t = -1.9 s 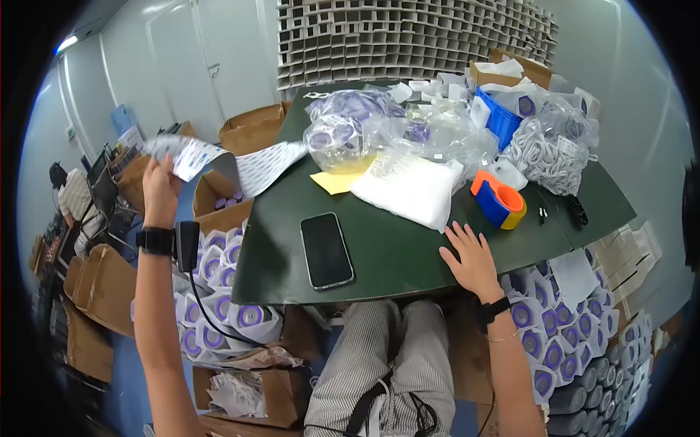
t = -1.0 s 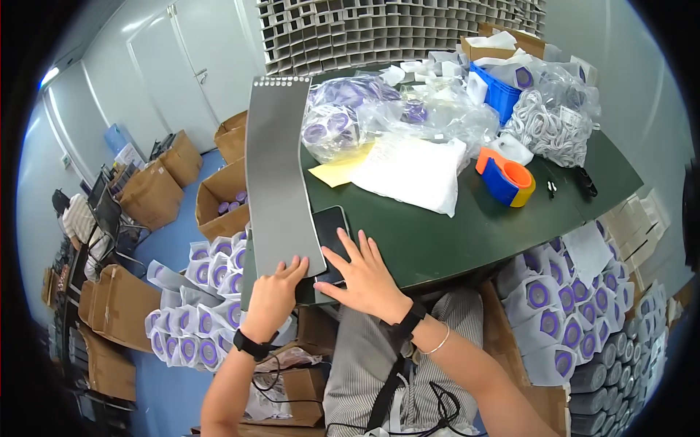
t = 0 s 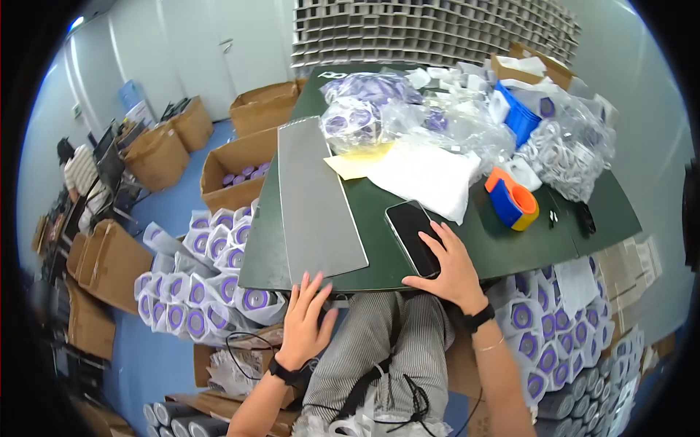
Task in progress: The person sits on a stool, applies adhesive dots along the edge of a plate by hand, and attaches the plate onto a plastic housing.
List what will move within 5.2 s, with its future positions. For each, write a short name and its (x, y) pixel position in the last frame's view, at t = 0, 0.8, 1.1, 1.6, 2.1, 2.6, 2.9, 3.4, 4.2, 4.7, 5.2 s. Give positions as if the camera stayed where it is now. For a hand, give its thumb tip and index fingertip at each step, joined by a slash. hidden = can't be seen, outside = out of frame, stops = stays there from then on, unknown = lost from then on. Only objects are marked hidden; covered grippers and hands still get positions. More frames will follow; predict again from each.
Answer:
round stool with patterned gray seat: hidden (365, 408) (365, 408) (365, 408) (365, 408) (365, 408) (365, 408) (365, 408) outside outside hidden
left hand: (332, 309)/(328, 286) (314, 412)/(313, 410) outside outside outside outside outside outside outside outside unknown
right hand: (408, 281)/(426, 235) (411, 301)/(436, 236) (413, 297)/(430, 235) (411, 291)/(427, 228) (408, 286)/(424, 223) (436, 280)/(447, 224) (445, 363)/(438, 354) (420, 377)/(421, 354) (433, 424)/(438, 421) outside outside

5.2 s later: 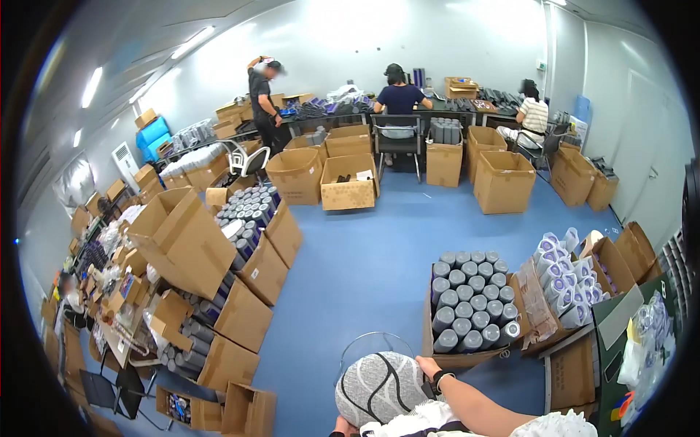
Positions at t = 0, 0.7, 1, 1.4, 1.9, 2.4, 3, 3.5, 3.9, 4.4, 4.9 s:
round stool with patterned gray seat: (382, 390) (391, 284) (406, 251) (424, 216) (465, 189) (502, 182) (544, 182) (568, 185) (580, 194) (592, 201) (598, 203)
left hand: (348, 420)/(360, 419) (347, 293)/(356, 298) (371, 239)/(374, 249) (399, 207)/(404, 217) (444, 176)/(447, 185) (494, 172)/(493, 181) (534, 172)/(534, 181) (571, 181)/(569, 189) (585, 194)/(582, 202) (600, 205)/(598, 213) (606, 208)/(602, 215)
right hand: (416, 357)/(411, 365) (431, 281)/(428, 291) (442, 261)/(436, 268) (455, 223)/(451, 230) (489, 204)/(483, 210) (514, 200)/(509, 203) (556, 194)/(551, 196) (569, 198)/(564, 197) (578, 205)/(574, 203) (585, 209)/(581, 206) (592, 209)/(588, 206)

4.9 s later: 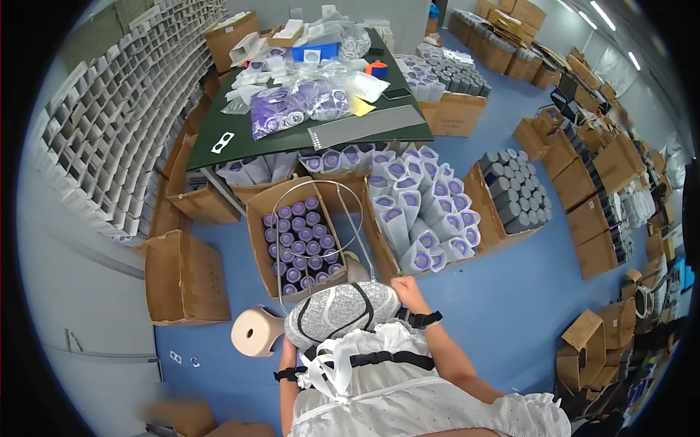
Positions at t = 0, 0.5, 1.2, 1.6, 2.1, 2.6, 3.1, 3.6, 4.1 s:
round stool with patterned gray seat: (341, 312) (346, 312) (372, 289) (375, 278) (368, 270) (345, 264) (312, 241) (283, 241) (273, 224)
left hand: (287, 323)/(297, 319) (292, 325)/(300, 319) (313, 304)/(321, 299) (315, 296)/(322, 292) (307, 284)/(317, 282) (290, 288)/(299, 284) (265, 271)/(275, 266) (270, 297)/(271, 294) (293, 285)/(295, 283)
right hand: (391, 280)/(398, 288) (397, 281)/(404, 289) (423, 256)/(428, 265) (425, 245)/(431, 253) (416, 240)/(420, 248) (387, 223)/(395, 231) (349, 196)/(357, 204) (292, 181)/(299, 184) (260, 171)/(266, 173)

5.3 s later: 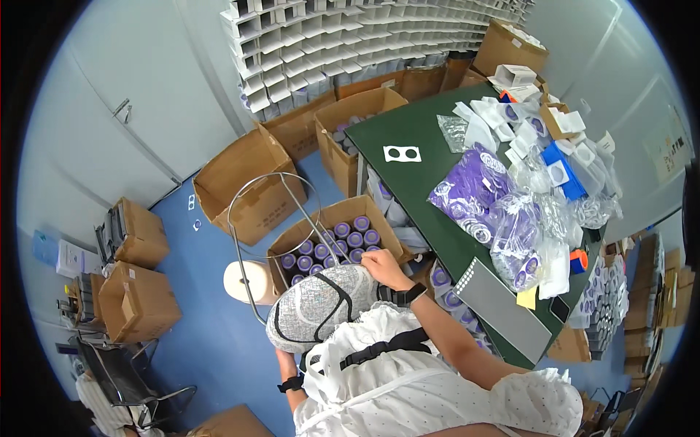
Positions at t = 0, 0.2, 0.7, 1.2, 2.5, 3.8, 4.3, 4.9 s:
round stool with patterned gray seat: (320, 306) (315, 312) (326, 304) (323, 285) (300, 268) (286, 266) (296, 334) (327, 360)
right hand: (363, 258)/(368, 263) (359, 266)/(364, 270) (377, 263)/(382, 269) (381, 239)/(382, 244) (332, 213)/(336, 219) (356, 255)/(357, 261) (357, 368)/(353, 374) (372, 401)/(366, 396)

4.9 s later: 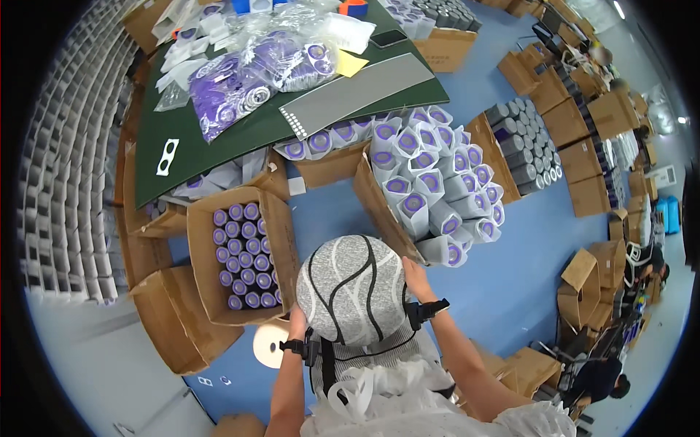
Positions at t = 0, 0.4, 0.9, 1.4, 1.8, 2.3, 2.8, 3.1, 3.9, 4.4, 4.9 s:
round stool with patterned gray seat: (351, 290) (348, 273) (348, 265) (349, 261) (346, 253) (346, 253) hidden hidden hidden hidden hidden
left hand: (290, 301)/(300, 299) (296, 275)/(304, 281) (315, 268)/(317, 276) (299, 279)/(291, 273) (258, 317)/(261, 316) (272, 253)/(269, 247) (221, 140)/(206, 138) (216, 141)/(202, 146) stops
right hand: (402, 257)/(398, 261) (393, 248)/(394, 256) (375, 247)/(383, 253) (380, 274)/(383, 272) (421, 245)/(414, 245) (446, 158)/(440, 158) (370, 118)/(403, 113) (367, 125)/(398, 120) (370, 128)/(402, 124) (375, 124)/(396, 122) (381, 129)/(410, 126)

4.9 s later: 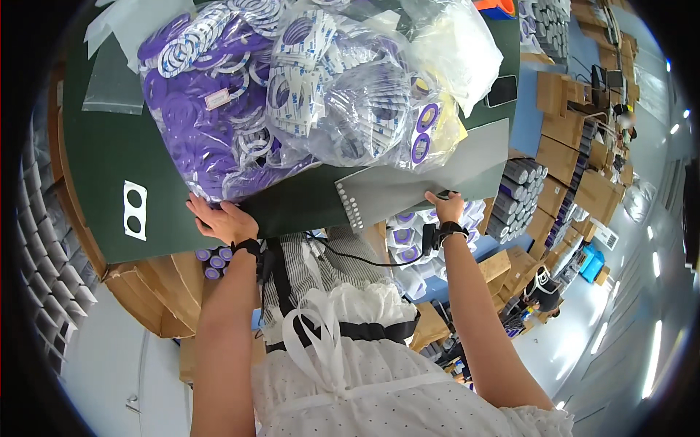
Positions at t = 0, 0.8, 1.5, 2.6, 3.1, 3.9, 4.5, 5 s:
left hand: (221, 201)/(198, 195) (215, 204)/(189, 198) (209, 181)/(173, 181) (214, 153)/(174, 155) (220, 162)/(183, 162) unknown
right hand: (422, 194)/(447, 195) (423, 196)/(450, 192) (427, 185)/(452, 180) (433, 165)/(460, 158) (431, 164)/(461, 155) (418, 176)/(458, 162) (418, 183)/(455, 172) (372, 367)/(380, 366)

